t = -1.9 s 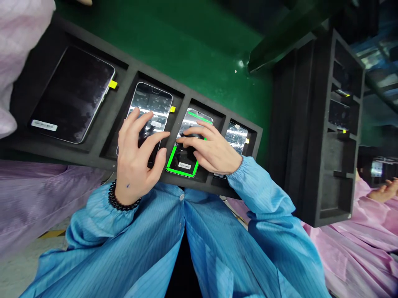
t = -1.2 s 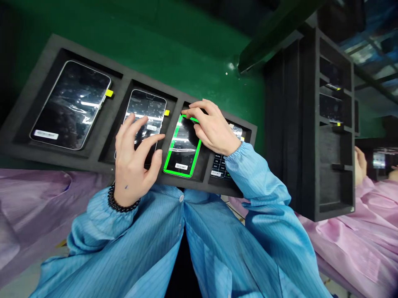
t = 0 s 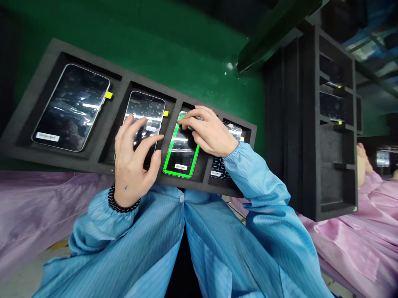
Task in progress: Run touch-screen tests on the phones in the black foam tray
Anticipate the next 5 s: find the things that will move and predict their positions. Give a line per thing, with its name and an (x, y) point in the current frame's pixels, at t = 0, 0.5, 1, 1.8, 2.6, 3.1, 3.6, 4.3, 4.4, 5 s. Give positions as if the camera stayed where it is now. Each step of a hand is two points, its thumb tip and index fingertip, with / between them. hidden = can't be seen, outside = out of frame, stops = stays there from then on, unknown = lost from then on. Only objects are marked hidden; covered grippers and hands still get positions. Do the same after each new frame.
right hand: (196, 130)/(180, 128) (200, 121)/(186, 115) (217, 178)/(203, 180) (210, 144)/(198, 134) (183, 182)/(167, 178) (199, 130)/(186, 123) (195, 135)/(182, 131) (202, 181)/(186, 175) (204, 187)/(189, 183) (226, 180)/(212, 173)

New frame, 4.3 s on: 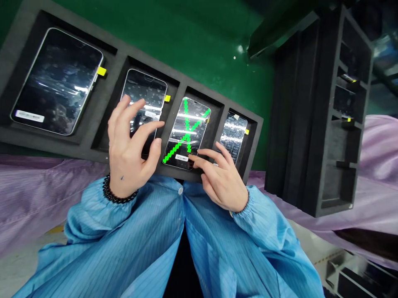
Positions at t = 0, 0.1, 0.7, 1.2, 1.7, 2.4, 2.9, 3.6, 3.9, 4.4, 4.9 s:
left hand: (158, 141)/(165, 124) (158, 141)/(164, 124) (159, 142)/(167, 124) (186, 135)/(209, 113) (198, 136)/(212, 116) (165, 165)/(187, 146) (171, 174)/(183, 146) (173, 176)/(184, 150) (174, 176)/(186, 146) (172, 177)/(183, 150) (172, 170)/(180, 134)
right hand: (205, 174)/(188, 167) (206, 180)/(190, 175) (231, 173)/(217, 166) (260, 153)/(258, 143) (250, 148)/(248, 140) (238, 165)/(238, 155) (232, 170)/(225, 162) (226, 175)/(227, 155) (229, 176)/(236, 152) (230, 175)/(233, 153) (237, 172)/(233, 153)

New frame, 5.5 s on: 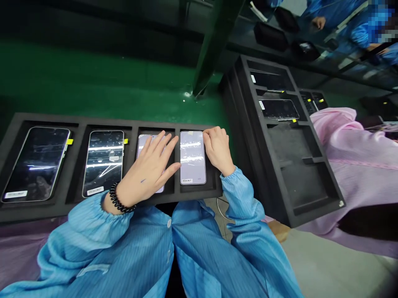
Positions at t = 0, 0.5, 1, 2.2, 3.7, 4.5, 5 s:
smartphone with tape on its top edge: (193, 157) (196, 161) (173, 188) (175, 198) (190, 178) (180, 195) (178, 201)
clear screen film with yellow tab: (193, 157) (195, 161) (170, 199) (156, 204) (191, 178) (164, 197) (168, 208)
left hand: (180, 164)/(177, 139) (182, 169)/(171, 143) (168, 196)/(167, 178) (168, 189)/(175, 172) (183, 168)/(190, 155) (175, 180)/(183, 166) (176, 185)/(184, 170)
right hand: (205, 133)/(201, 138) (209, 130)/(210, 140) (170, 210)/(195, 207) (168, 158)/(169, 176) (230, 172)/(221, 167) (175, 222)/(174, 161) (145, 237)/(146, 173)

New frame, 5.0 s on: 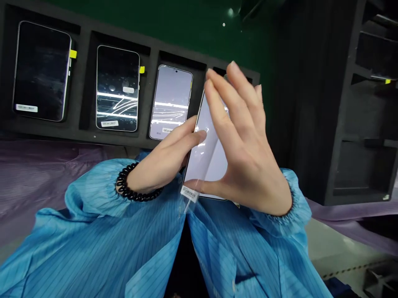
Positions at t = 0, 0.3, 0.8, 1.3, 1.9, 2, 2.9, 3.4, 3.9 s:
smartphone with tape on its top edge: (210, 149) (211, 143) (213, 133) (240, 107) stops
smartphone: (171, 102) (171, 102) (171, 102) (171, 102) (171, 103) (172, 103) (196, 161) (193, 162) (190, 161)
clear screen film with yellow tab: (204, 149) (199, 135) (214, 132) (240, 107) stops
clear screen film with yellow tab: (171, 102) (171, 102) (171, 102) (171, 102) (171, 103) (172, 103) (191, 170) (182, 172) (192, 170)
left hand: (208, 131)/(218, 118) (210, 125)/(223, 118) (207, 116)/(216, 110) (234, 92)/(232, 82) (182, 56)/(176, 58) (176, 68)/(175, 66) (196, 149)/(198, 130) (188, 153)/(194, 127) (175, 143)/(183, 121)
right hand: (171, 176)/(181, 93) (172, 157)/(190, 84) (206, 180)/(237, 70) (268, 135)/(282, 106) (255, 131)/(249, 115) (253, 129)/(246, 114) (220, 211)/(218, 191) (215, 209)/(221, 192) (235, 162)/(233, 167)

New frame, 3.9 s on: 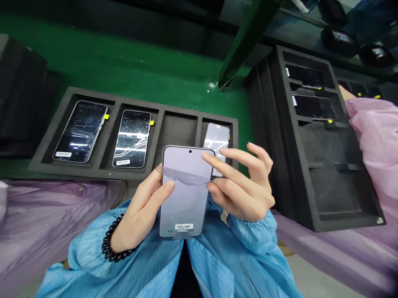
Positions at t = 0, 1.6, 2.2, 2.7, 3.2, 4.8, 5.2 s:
smartphone: (185, 191) (185, 190) hidden hidden (197, 186) (193, 178) (174, 143)
clear screen film with yellow tab: (185, 199) (181, 196) (171, 179) (160, 174) (157, 167) (178, 179) (174, 143)
right hand: (209, 191)/(216, 195) (193, 208)/(207, 207) (206, 140)/(196, 154) (212, 140)/(196, 153) (213, 139)/(197, 150) (233, 147)/(218, 144) (251, 174)/(245, 166)

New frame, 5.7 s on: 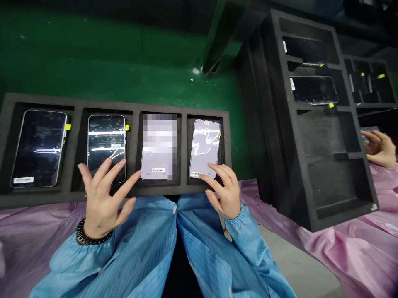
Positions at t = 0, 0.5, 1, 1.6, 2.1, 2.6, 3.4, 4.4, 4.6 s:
left hand: (139, 197)/(140, 178) (144, 200)/(144, 173) (142, 201)/(144, 173) (141, 201)/(141, 173) (142, 200)/(145, 173) (142, 200)/(146, 173) (128, 183)/(144, 160) (154, 157)/(164, 138) (72, 139)/(61, 107)
right hand: (208, 189)/(199, 175) (200, 189)/(196, 170) (202, 191)/(197, 171) (202, 190)/(200, 170) (202, 188)/(198, 169) (201, 188)/(197, 170) (220, 183)/(206, 175) (227, 162)/(224, 148) (218, 177)/(216, 162)

